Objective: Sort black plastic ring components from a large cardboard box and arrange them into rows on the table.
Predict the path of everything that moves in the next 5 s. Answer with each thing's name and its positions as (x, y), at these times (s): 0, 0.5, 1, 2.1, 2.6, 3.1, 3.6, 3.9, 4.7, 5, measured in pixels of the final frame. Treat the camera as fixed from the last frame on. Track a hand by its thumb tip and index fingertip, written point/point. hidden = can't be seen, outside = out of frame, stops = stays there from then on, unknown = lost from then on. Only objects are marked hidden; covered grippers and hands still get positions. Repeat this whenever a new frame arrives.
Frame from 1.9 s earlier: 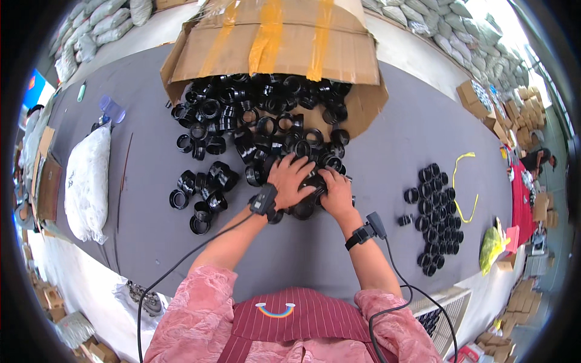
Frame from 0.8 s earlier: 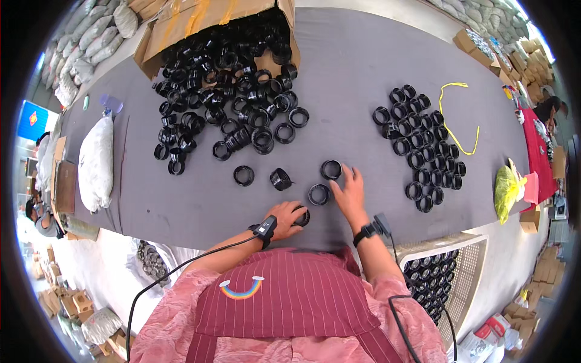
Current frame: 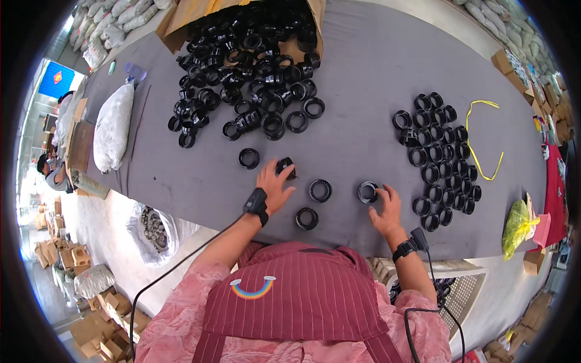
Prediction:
black plastic ring: (367, 191) (367, 191) (367, 191) (367, 191) (367, 191) (362, 193) (393, 190) (409, 189) hidden hidden
black plastic ring: (320, 191) (320, 191) (320, 191) (320, 191) (320, 191) (320, 191) (382, 167) (411, 166) hidden hidden
black plastic ring: (285, 168) (277, 174) (260, 197) (262, 193) (264, 193) (296, 186) (358, 165) (391, 151) hidden hidden
left hand: (291, 187)/(288, 169) (279, 191)/(271, 181) (265, 209)/(258, 202) (270, 205)/(256, 181) (272, 205)/(257, 182) (307, 199)/(297, 168) (369, 173)/(364, 145) (387, 136)/(376, 117) (281, 190)/(272, 173) (262, 162)/(246, 149)
right hand: (373, 204)/(376, 192) (297, 176)/(293, 158) (259, 163)/(263, 160) (412, 141)/(411, 132) (406, 107)/(411, 106) (358, 208)/(353, 190) (390, 190)/(402, 166) (375, 176)/(387, 150) (363, 114)/(369, 99) (309, 139)/(301, 118)

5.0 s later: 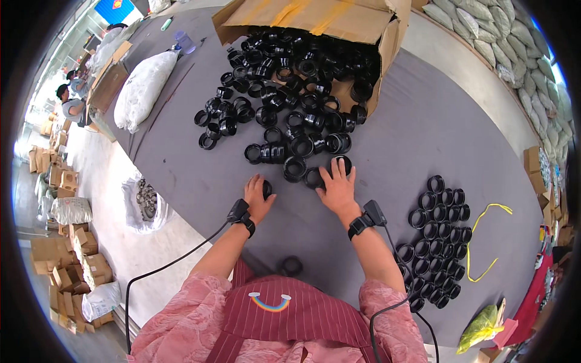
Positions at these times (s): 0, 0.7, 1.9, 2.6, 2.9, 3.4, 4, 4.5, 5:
black plastic ring: (264, 189) (284, 231) stops
black plastic ring: (314, 178) (325, 222) (327, 207) stops
black plastic ring: (341, 165) (341, 165) (344, 177) (365, 213) stops
black plastic ring: hidden hidden (306, 148) (322, 161) (327, 189) (326, 187) (292, 210) stops
black plastic ring: hidden hidden (340, 144) (360, 168) (377, 174) (377, 174) (377, 174) hidden hidden
black plastic ring: hidden hidden hidden (338, 142) (341, 142) (363, 168) (366, 161) hidden hidden
black plastic ring: hidden hidden (358, 115) (358, 115) (358, 115) (358, 115) (361, 123) (385, 160) (386, 157)
black plastic ring: hidden hidden hidden hidden hidden (341, 107) (341, 107) (341, 107) (349, 140)
left hand: (270, 195)/(260, 176) (288, 244)/(293, 222) (289, 195)/(285, 195) (319, 166)/(328, 150) (320, 201)/(341, 175) (326, 187)/(336, 161) (348, 146)/(361, 132) (366, 182)/(377, 166) (310, 162)/(314, 146)
right hand: (323, 191)/(324, 168) (334, 211)/(337, 213) (344, 191)/(347, 182) (367, 167)/(369, 160) (349, 159)/(350, 149) (368, 157)/(369, 158) (365, 127)/(372, 126) (392, 155)/(397, 153) (354, 167)/(353, 161)

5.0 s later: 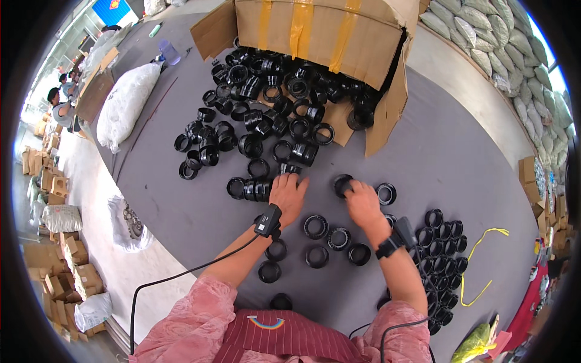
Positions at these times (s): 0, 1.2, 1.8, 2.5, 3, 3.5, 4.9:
black plastic ring: (270, 271) (270, 271) (270, 271) (270, 271) (270, 271) (286, 281) hidden
black plastic ring: (275, 250) (261, 238) stops
black plastic ring: (344, 186) (354, 195) (354, 195) (354, 195) (354, 195) (354, 195) hidden
black plastic ring: (267, 190) (267, 190) (278, 198) (312, 176) stops
black plastic ring: (251, 189) (251, 189) (261, 202) (245, 213) (243, 263) (248, 276) (291, 237)
black plastic ring: hidden hidden hidden hidden (302, 280) (314, 281) (349, 295)
left hand: (300, 196)/(305, 180) (264, 250)/(260, 222) (265, 215)/(262, 191) (258, 224)/(246, 200) (249, 276)/(243, 247) (257, 291)/(254, 262) (299, 242)/(312, 218)
right hand: (349, 202)/(348, 195) (308, 205)/(305, 198) (278, 202)/(284, 202) (248, 218)/(252, 196) (297, 294)/(294, 273) (295, 288)/(295, 286) (311, 294)/(342, 283)

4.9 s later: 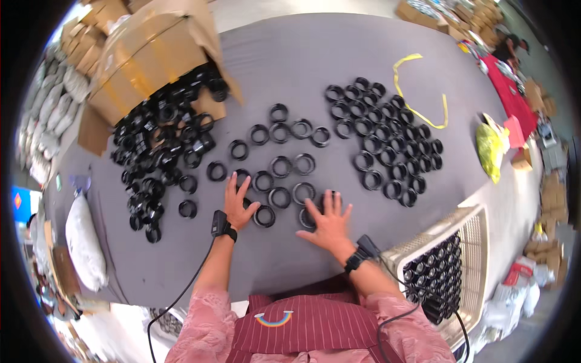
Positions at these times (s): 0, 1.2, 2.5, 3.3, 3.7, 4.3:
black plastic ring: (245, 205) (297, 238) (347, 243) (391, 221) (405, 222) (416, 218)
black plastic ring: (329, 201) (388, 218) (407, 212) hidden hidden hidden
left hand: (257, 204)/(246, 179) (300, 255)/(306, 220) (344, 254)/(355, 231) (377, 232)/(399, 226) (398, 234)/(411, 231) (387, 226)/(397, 217)
right hand: (304, 229)/(314, 199) (363, 211)/(385, 208) (400, 226)/(399, 225) (448, 183)/(443, 186) (444, 191)/(436, 199) (424, 220)/(426, 221)

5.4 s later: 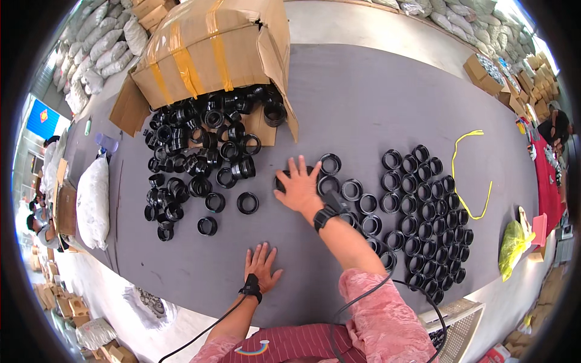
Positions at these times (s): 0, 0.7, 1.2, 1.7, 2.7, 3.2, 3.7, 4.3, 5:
black plastic ring: (207, 226) (207, 226) (207, 226) (207, 226) (207, 226) (207, 226) (212, 224) (209, 237) (225, 262)
black plastic ring: hidden hidden hidden hidden hidden hidden (190, 268) (195, 296) (195, 296)
black plastic ring: hidden hidden hidden hidden hidden (255, 167) (259, 248) (274, 267) (292, 289)
black plastic ring: hidden hidden hidden hidden hidden hidden hidden (219, 224) (274, 257)
right hand: (278, 192)/(281, 171) (337, 162)/(352, 145) (360, 143)/(388, 139) (342, 195)/(355, 170) (365, 268)/(376, 248) (258, 165)/(277, 157) (261, 265)/(261, 255) (285, 274)/(287, 262) (281, 240)/(289, 247)

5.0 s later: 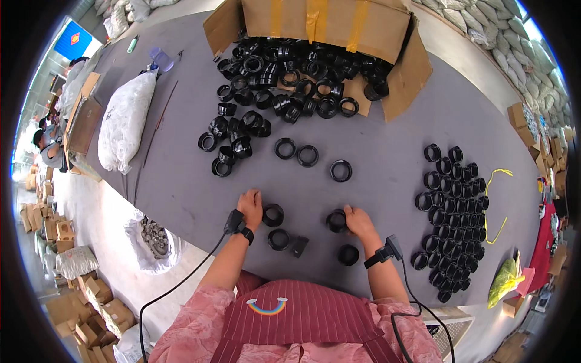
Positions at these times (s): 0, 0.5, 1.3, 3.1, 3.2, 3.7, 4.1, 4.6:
black plastic ring: (299, 246) (299, 246) (299, 263) (300, 256) (300, 256) hidden hidden hidden
black plastic ring: (308, 155) (307, 160) (327, 252) hidden hidden hidden hidden hidden
black plastic ring: hidden hidden hidden (287, 148) (287, 148) (284, 155) (281, 161) (288, 181)
black plastic ring: hidden hidden hidden (236, 139) (236, 139) (236, 139) (244, 143) (269, 210)
left hand: (260, 195)/(259, 195) (276, 229)/(274, 211) (303, 258)/(311, 250) (266, 233)/(259, 211) (281, 236)/(278, 215) (244, 166)/(238, 149) (245, 150)/(248, 140) (254, 173)/(246, 160)
right hand: (345, 206)/(347, 214) (305, 170)/(309, 166) (331, 240)/(336, 238) (305, 203)/(298, 201) (320, 217)/(314, 215) (272, 142)/(272, 128) (293, 157)/(289, 151) (259, 130)/(267, 127)

